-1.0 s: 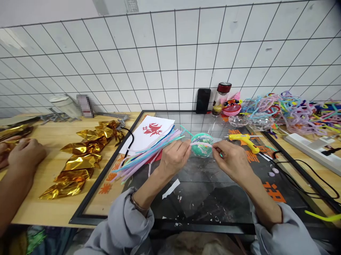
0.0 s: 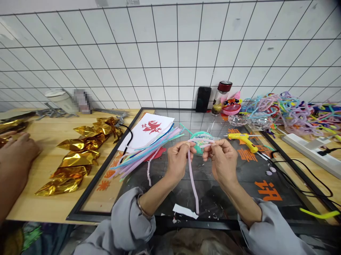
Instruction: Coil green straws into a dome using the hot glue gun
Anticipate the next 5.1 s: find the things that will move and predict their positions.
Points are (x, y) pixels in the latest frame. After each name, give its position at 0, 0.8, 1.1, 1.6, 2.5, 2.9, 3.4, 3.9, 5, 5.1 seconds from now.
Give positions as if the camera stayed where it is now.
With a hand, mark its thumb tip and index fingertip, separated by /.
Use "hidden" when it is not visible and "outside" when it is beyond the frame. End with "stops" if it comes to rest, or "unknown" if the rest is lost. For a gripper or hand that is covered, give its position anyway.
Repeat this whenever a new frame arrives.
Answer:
pale pink pipe cleaner: (192, 143) (193, 141) (193, 141) (194, 140) (192, 142) (196, 136) (199, 139) (198, 144) (199, 147) (199, 147)
left hand: (190, 144)/(195, 146) (190, 142)/(194, 144) (191, 141)/(194, 143) (193, 140)/(194, 143) (200, 147)/(198, 146) (193, 146)/(191, 151) (199, 149)/(201, 155) (195, 146)/(194, 157) (199, 149)/(196, 161) (198, 149)/(195, 161)
right hand: (211, 143)/(214, 147) (209, 144)/(213, 148) (208, 144)/(211, 149) (204, 146)/(208, 151) (208, 145)/(210, 151) (215, 143)/(218, 147) (210, 145)/(213, 150) (208, 147)/(209, 151) (200, 152)/(203, 156) (204, 150)/(205, 153)

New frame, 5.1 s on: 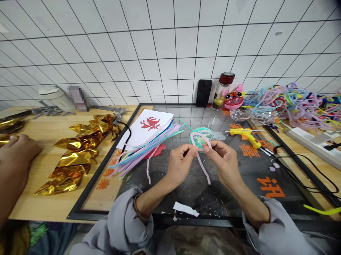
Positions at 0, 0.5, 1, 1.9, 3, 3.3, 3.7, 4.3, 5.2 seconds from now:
pale pink pipe cleaner: (199, 145) (203, 153) (204, 156) (195, 147) (201, 147) (203, 155) (203, 152) (203, 151) (203, 149)
white paper strip: (186, 209) (186, 209) (186, 209) (206, 223) (218, 219) stops
left hand: (199, 146)/(196, 159) (202, 153)/(198, 165) (204, 156)/(198, 167) (192, 148)/(193, 147) (190, 145)/(193, 153) (193, 141)/(194, 145) (191, 139)/(191, 144) (198, 139)/(193, 138) (201, 143)/(198, 152)
right hand: (204, 148)/(205, 151) (211, 140)/(208, 141) (210, 142)/(210, 151) (208, 148)/(206, 149) (213, 146)/(209, 156) (212, 142)/(208, 149) (209, 140)/(205, 146) (209, 139)/(205, 144) (208, 138)/(206, 140)

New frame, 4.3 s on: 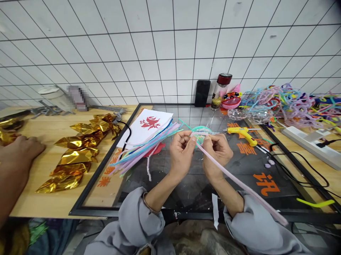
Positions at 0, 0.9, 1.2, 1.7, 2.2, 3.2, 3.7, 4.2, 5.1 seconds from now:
pale pink pipe cleaner: (201, 148) (202, 146) (198, 144) (199, 144) (200, 146) (195, 150) (199, 155) stops
left hand: (197, 137)/(192, 136) (199, 140)/(196, 149) (193, 138)/(190, 148) (192, 141)/(192, 151) (196, 144)/(197, 147) (194, 142)/(191, 151) (197, 149)/(193, 157) (198, 151)/(194, 159) (199, 157)/(196, 161)
right hand: (207, 137)/(204, 141) (206, 135)/(204, 138) (199, 140)/(195, 144) (194, 143)/(199, 148) (194, 142)/(198, 144) (201, 140)/(200, 139) (203, 143)/(199, 144) (203, 143)/(199, 145) (207, 142)/(203, 149)

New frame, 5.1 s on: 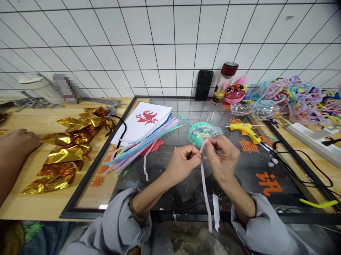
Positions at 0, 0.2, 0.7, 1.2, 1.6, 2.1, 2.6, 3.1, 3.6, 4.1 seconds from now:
pale pink pipe cleaner: (202, 156) (202, 155) (202, 155) (199, 148) (197, 145) stops
left hand: (200, 157)/(197, 161) (200, 157)/(197, 161) (202, 154)/(195, 162) (199, 146)/(193, 154) (196, 142)/(193, 149) (197, 144)/(194, 150) (197, 144)/(195, 151) (199, 147)/(196, 151) (198, 148)/(196, 155) (200, 147)/(195, 154)
right hand: (210, 141)/(205, 148) (205, 143)/(201, 146) (198, 145)/(207, 154) (217, 134)/(210, 134) (194, 147)/(198, 146) (193, 149)/(199, 149) (196, 147)/(201, 150) (197, 148)/(202, 148) (196, 148)/(200, 150) (191, 152)/(199, 149)

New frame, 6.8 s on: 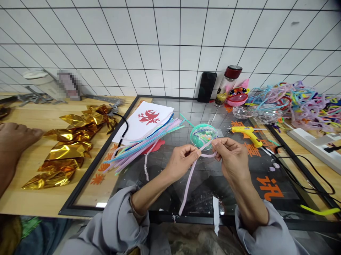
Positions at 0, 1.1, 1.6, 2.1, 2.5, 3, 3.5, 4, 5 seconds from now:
pale pink pipe cleaner: (201, 152) (195, 145) (197, 145) (193, 142) (195, 145) (204, 152) (207, 162) (207, 150) (202, 143)
left hand: (201, 152)/(196, 160) (197, 142)/(193, 150) (198, 142)/(193, 153) (194, 140)/(190, 145) (194, 140)/(191, 147) (196, 151)/(196, 159) (202, 162)/(203, 171) (206, 158)/(203, 162) (198, 144)/(194, 148)
right hand: (212, 141)/(215, 147) (211, 141)/(208, 146) (195, 159)/(200, 166) (199, 152)/(195, 154) (202, 158)/(190, 155) (206, 150)/(200, 152) (205, 154)/(212, 162) (210, 148)/(214, 149) (200, 149)/(202, 152)

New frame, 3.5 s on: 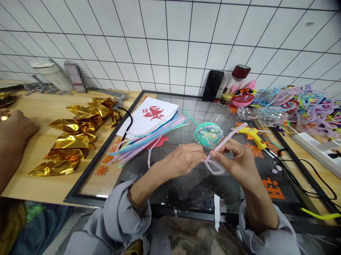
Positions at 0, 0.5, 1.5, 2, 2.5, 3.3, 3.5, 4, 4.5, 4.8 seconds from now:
pale pink pipe cleaner: (212, 159) (213, 147) (207, 141) (209, 140) (205, 140) (213, 141) (214, 142) (216, 144) (211, 142) (210, 139)
left hand: (206, 160)/(207, 169) (212, 155)/(208, 159) (204, 141)/(198, 146) (205, 143)/(202, 142) (201, 138)/(199, 143) (207, 144)/(202, 147) (208, 146)/(203, 148) (207, 144)/(203, 148) (208, 145)/(204, 147) (206, 144)/(201, 149)
right hand: (210, 151)/(216, 160) (216, 146)/(219, 147) (206, 146)/(206, 150) (206, 146)/(208, 149) (206, 144)/(202, 155) (204, 149)/(202, 148) (205, 150)/(203, 146) (207, 148)/(209, 145) (205, 148)/(203, 145) (204, 148)/(200, 147)

